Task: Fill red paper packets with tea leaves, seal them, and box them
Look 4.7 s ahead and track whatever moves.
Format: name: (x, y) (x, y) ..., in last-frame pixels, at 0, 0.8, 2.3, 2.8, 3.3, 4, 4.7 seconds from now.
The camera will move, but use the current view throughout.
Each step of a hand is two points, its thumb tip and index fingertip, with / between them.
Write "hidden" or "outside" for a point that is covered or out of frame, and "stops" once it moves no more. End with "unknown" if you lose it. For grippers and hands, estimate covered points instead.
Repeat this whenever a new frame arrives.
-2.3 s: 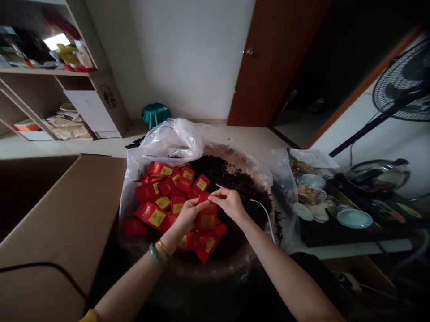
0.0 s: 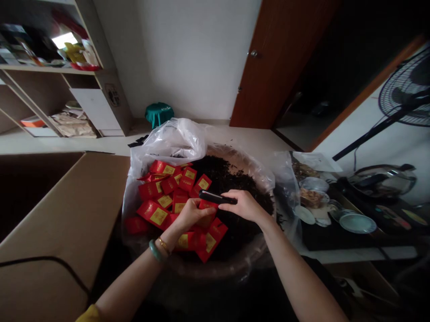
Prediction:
black handheld heat sealer: (218, 198) (217, 197) (232, 191) stops
red packet with gold label: (206, 215) (206, 214) (203, 209) (205, 214) (182, 206) (169, 210) (169, 210)
red packet with gold label: (210, 241) (210, 241) (210, 241) (210, 241) (212, 240) (213, 203) (209, 207)
left hand: (217, 209)/(213, 209) (216, 208)/(212, 207) (206, 194)/(201, 202) (206, 196)/(202, 206) (186, 185)/(185, 192) (212, 204)/(210, 211) (208, 203)/(204, 212)
right hand: (219, 206)/(217, 197) (218, 204)/(216, 197) (234, 197)/(238, 194) (210, 198)/(209, 201) (221, 227)/(223, 217) (224, 191)/(218, 187) (219, 195)/(214, 184)

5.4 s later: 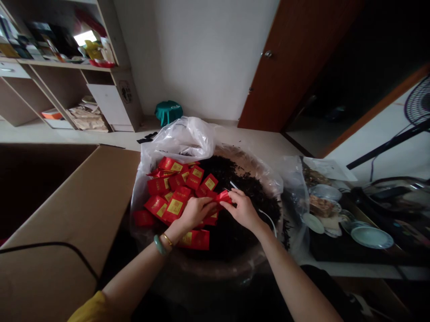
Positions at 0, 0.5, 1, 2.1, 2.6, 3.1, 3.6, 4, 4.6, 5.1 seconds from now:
red packet with gold label: (218, 202) (220, 197) (221, 204) (214, 202) (210, 196) stops
red packet with gold label: hidden hidden hidden hidden (212, 213) (209, 215) (223, 218) stops
handful of dark tea leaves: hidden hidden hidden hidden hidden hidden (245, 187) (228, 191) (225, 194) hidden
left hand: (215, 203)/(216, 209) (214, 205)/(216, 190) (214, 208)/(218, 195) (214, 206)/(216, 193) (211, 200)/(210, 188) (211, 201)/(209, 188) (215, 203)/(211, 189) (217, 205)/(212, 190) (216, 204)/(211, 189) (213, 205)/(208, 188)
right hand: (220, 201)/(224, 205) (220, 200)/(217, 194) (221, 196)/(210, 202) (239, 184)/(217, 201) (220, 239)/(218, 204) (222, 229)/(215, 214) (235, 189)/(236, 181) (222, 193)/(221, 182) (221, 195)/(216, 188) (213, 205)/(213, 198)

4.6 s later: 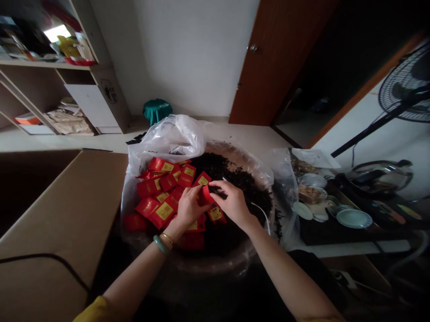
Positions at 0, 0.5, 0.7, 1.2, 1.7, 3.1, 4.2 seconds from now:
red packet with gold label: (205, 196) (203, 197) (201, 198) (199, 196) (196, 195) (205, 204) (201, 205)
red packet with gold label: (216, 216) (216, 216) (216, 216) (212, 217) (218, 226) stops
left hand: (209, 202)/(203, 187) (206, 202)/(200, 187) (207, 203)/(201, 187) (206, 198)/(200, 186) (204, 197)/(196, 179) (206, 204)/(207, 194) (203, 198)/(204, 199)
right hand: (213, 193)/(207, 186) (205, 203)/(205, 196) (209, 200)/(207, 195) (225, 230)/(218, 204) (229, 211)/(220, 206) (207, 206)/(206, 198) (209, 199)/(206, 193)

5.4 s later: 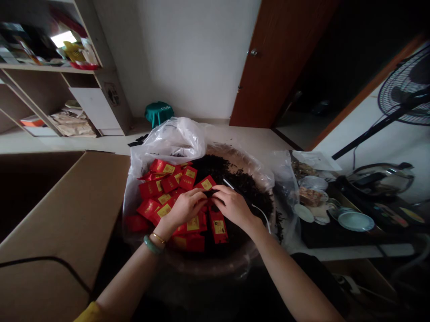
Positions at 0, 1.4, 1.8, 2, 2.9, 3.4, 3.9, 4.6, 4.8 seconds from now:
black handheld heat sealer: (234, 190) (234, 190) (232, 189) (231, 189) (230, 185) (217, 199) stops
red packet with gold label: (202, 207) (207, 216) (207, 216) (207, 215) (204, 212) (204, 216) (205, 211) stops
left hand: (205, 200)/(207, 201) (217, 208)/(215, 203) (216, 207)/(215, 207) (216, 207)/(215, 207) (213, 203)/(211, 204) (215, 209)/(213, 205) (217, 212)/(214, 205) stops
right hand: (213, 198)/(208, 198) (209, 199)/(209, 201) (231, 193)/(231, 183) (231, 196)/(232, 186) (229, 191)/(233, 182) (217, 206)/(213, 196) (220, 201)/(215, 194) stops

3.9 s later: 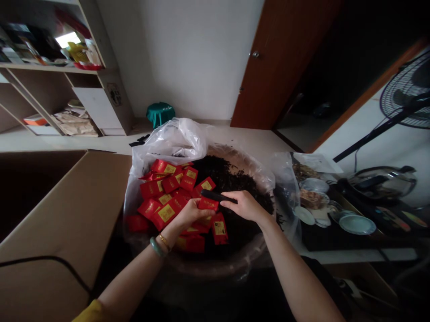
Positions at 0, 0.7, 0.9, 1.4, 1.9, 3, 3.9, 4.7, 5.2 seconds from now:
black handheld heat sealer: (219, 197) (218, 198) (218, 198) (219, 197) (216, 199) (233, 195) stops
red packet with gold label: (206, 212) (207, 212) (207, 212) (206, 211) (204, 216) (206, 218) (182, 200) hidden hidden
red packet with gold label: (220, 229) (220, 229) (220, 229) (220, 229) (220, 229) (220, 229) (197, 218) (200, 225) hidden
bunch of red packets: (171, 188) (171, 188) (171, 188) (171, 188) (171, 188) (171, 188) (171, 188) (171, 188) (180, 213)
left hand: (217, 213)/(215, 206) (218, 214)/(215, 208) (218, 214)/(214, 208) (218, 212)/(214, 206) (214, 204)/(210, 200) (208, 197)/(206, 200) (186, 210)/(182, 194) (184, 218)/(179, 211) (165, 220)/(154, 214)
right hand: (221, 202)/(216, 195) (219, 203)/(216, 195) (220, 203)/(215, 195) (220, 202)/(216, 194) (219, 203)/(216, 194) (213, 197)/(213, 205) (198, 231)/(196, 204) (198, 234)/(199, 223) (212, 210)/(212, 210)

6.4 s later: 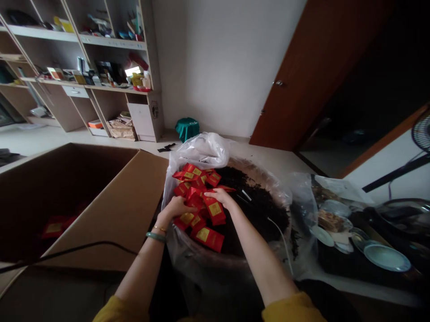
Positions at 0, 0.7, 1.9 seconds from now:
left hand: (196, 209)/(187, 208) (197, 197)/(188, 198) (206, 192)/(200, 192)
right hand: (204, 193)/(207, 194) (225, 181)/(224, 181) (215, 192)/(216, 189)

